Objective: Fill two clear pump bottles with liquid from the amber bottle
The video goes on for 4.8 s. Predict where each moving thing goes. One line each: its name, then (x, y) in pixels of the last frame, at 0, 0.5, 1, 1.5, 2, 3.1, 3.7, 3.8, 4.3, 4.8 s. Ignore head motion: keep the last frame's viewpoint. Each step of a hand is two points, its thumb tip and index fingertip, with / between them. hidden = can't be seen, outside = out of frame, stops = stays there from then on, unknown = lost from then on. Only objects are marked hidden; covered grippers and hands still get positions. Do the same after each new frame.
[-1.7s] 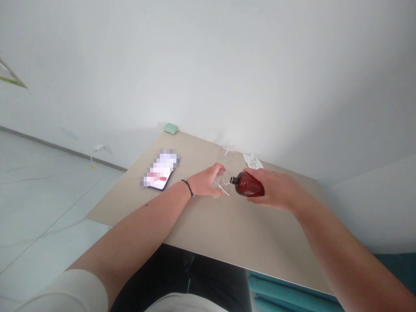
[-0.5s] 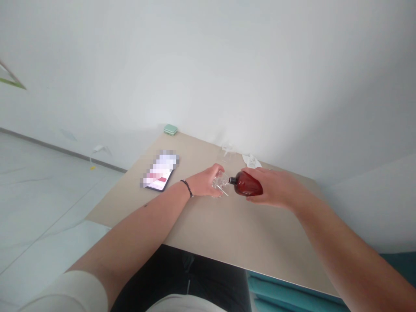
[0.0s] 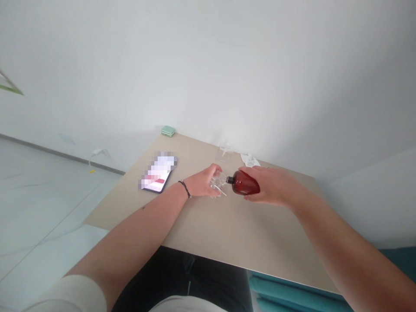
amber bottle: (245, 183) (244, 183) (245, 183) (244, 183) (243, 183) (244, 182) (260, 171) (259, 165) (249, 163) (247, 165)
right hand: (247, 195)/(240, 177) (246, 195)/(240, 178) (247, 195)/(241, 178) (245, 196)/(239, 177) (244, 196)/(238, 177) (244, 195)/(238, 176) (255, 170)/(261, 154) (255, 163)/(262, 149) (243, 161)/(258, 153) (241, 167)/(259, 155)

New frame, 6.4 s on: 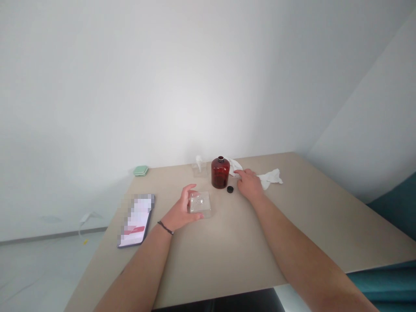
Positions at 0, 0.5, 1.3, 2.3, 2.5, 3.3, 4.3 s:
clear square bottle: (200, 205) (199, 204) (200, 204) (198, 206) (195, 217) (190, 232) (200, 213)
crumpled white tissue: (270, 179) (269, 175) (222, 184) (190, 199) (187, 205) (169, 215) (262, 183)
left hand: (203, 216)/(195, 186) (202, 216)/(194, 187) (204, 217)/(195, 185) (204, 221)/(197, 190) (197, 218)/(198, 196) (191, 205)/(206, 205) (193, 215)/(202, 194)
right hand: (241, 180)/(235, 172) (257, 178)/(258, 170) (226, 183)/(224, 176) (195, 206)/(196, 209) (201, 208)/(198, 210) (208, 214)/(202, 218) (265, 168)/(267, 168)

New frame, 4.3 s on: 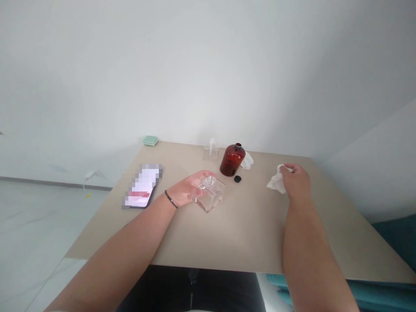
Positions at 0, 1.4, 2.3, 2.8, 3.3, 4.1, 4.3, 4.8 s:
clear square bottle: (209, 194) (209, 184) (210, 188) stops
white pump head with tube: (247, 159) (267, 161) (237, 176) (240, 177) (236, 175) (215, 181) stops
left hand: (203, 195)/(214, 177) (211, 191)/(206, 171) (212, 196)/(209, 174) (213, 197)/(210, 174) (213, 200)/(211, 175) (215, 202)/(217, 170) (214, 199)/(220, 174) (215, 199)/(221, 173)
right hand: (280, 167)/(281, 167) (265, 164)/(264, 156) (235, 178)/(235, 173) (238, 176)/(237, 174) (234, 177)/(234, 168) (215, 184)/(212, 175) stops

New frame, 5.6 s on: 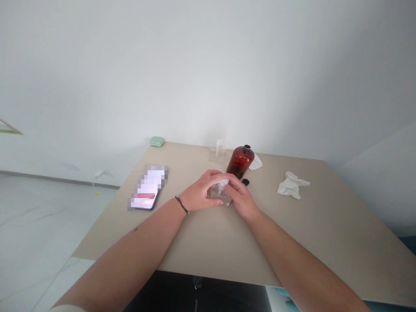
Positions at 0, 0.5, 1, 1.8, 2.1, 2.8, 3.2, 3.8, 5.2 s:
left hand: (223, 203)/(229, 176) (222, 203)/(229, 176) (223, 203)/(230, 177) (222, 203)/(230, 177) (223, 203)/(230, 177) (218, 181)/(223, 179) (219, 182)/(218, 183) (219, 181)/(217, 185) (219, 181)/(215, 186)

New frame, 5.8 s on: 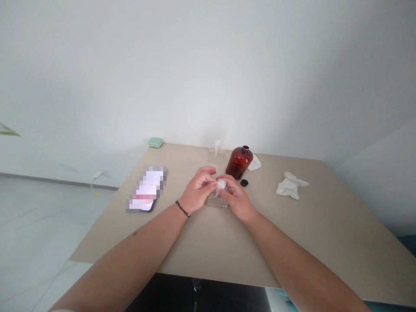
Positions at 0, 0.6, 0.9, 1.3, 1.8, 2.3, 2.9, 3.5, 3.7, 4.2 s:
clear square bottle: (217, 195) (217, 196) (217, 196) (217, 196) (219, 193) (219, 192) (215, 189) (215, 164) (212, 143) (199, 144)
white pump head with tube: (221, 185) (221, 184) (221, 184) (221, 185) (221, 185) (221, 184) (220, 183) (226, 145) (219, 125) (200, 133)
left hand: (218, 183)/(215, 187) (218, 183)/(214, 186) (218, 182)/(214, 187) (218, 182)/(216, 186) (221, 206)/(217, 171) (221, 204)/(216, 169) (222, 200)/(211, 165) unknown
right hand: (219, 188)/(215, 182) (217, 189)/(216, 183) (218, 188)/(217, 184) (218, 187)/(217, 186) (218, 190)/(214, 182) (217, 187)/(214, 184) (217, 187)/(217, 182) (225, 149)/(218, 147) (219, 129)/(210, 128) (201, 135)/(195, 133)

